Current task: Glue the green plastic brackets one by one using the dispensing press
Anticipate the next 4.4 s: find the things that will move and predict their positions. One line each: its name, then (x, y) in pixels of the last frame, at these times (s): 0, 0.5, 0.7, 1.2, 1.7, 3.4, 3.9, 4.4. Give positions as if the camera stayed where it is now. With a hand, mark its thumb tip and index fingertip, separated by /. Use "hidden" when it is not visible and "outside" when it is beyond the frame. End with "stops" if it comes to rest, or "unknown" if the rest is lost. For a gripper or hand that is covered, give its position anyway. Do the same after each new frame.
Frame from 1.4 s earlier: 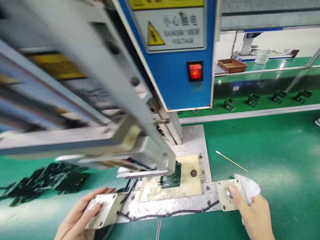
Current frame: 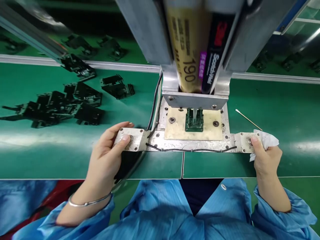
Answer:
white wiping cloth: (267, 141) (264, 141) (265, 141) (265, 141) (230, 239) hidden (261, 140) (266, 141)
green plastic bracket: (194, 121) (194, 120) (195, 123) (180, 164) (191, 209) hidden hidden hidden
left hand: (130, 134)/(127, 124) (197, 132)/(190, 107) (199, 129)/(194, 114) (193, 156)/(182, 156) outside/(191, 194) unknown
right hand: (250, 136)/(252, 137) (249, 137)/(250, 138) (249, 137)/(250, 137) (250, 135)/(251, 137) (212, 219)/(221, 232) unknown

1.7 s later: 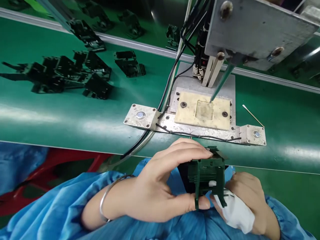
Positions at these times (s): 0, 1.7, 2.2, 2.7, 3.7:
white wiping cloth: (236, 212) hidden (264, 136) (269, 137) (266, 135)
green plastic bracket: hidden hidden hidden (167, 109) (205, 105)

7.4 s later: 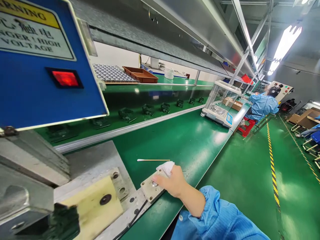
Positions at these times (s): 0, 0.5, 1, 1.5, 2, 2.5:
white wiping cloth: (167, 167) (168, 168) (176, 168) (175, 168) (185, 184) outside
green plastic bracket: (61, 223) (61, 223) (61, 223) outside hidden hidden
right hand: (150, 180)/(156, 172) (150, 180)/(157, 173) (160, 179)/(166, 173) (161, 179)/(168, 174) (168, 193)/(175, 189) outside

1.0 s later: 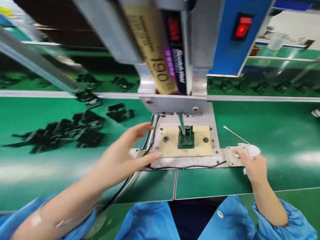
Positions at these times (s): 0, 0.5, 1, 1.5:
white wiping cloth: (251, 151) (252, 152) (264, 175) outside
green plastic bracket: (186, 138) (182, 146) (171, 188) (179, 210)
left hand: (164, 151)/(154, 125) (190, 146)/(181, 143) (175, 207)/(175, 170) outside/(178, 200)
right hand: (236, 150)/(237, 147) (237, 150)/(239, 150) (242, 167)/(247, 168) (196, 223)/(191, 232)

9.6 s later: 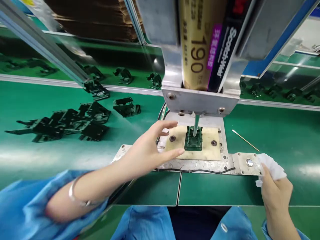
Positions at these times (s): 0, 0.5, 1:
white wiping cloth: (271, 167) (273, 168) (272, 209)
green plastic bracket: (194, 139) (190, 149) (185, 200)
left hand: (183, 147)/(176, 126) (197, 149)/(193, 140) (185, 224)/(188, 181)
right hand: (262, 164)/(265, 163) (261, 162)/(262, 160) (254, 200)/(258, 195)

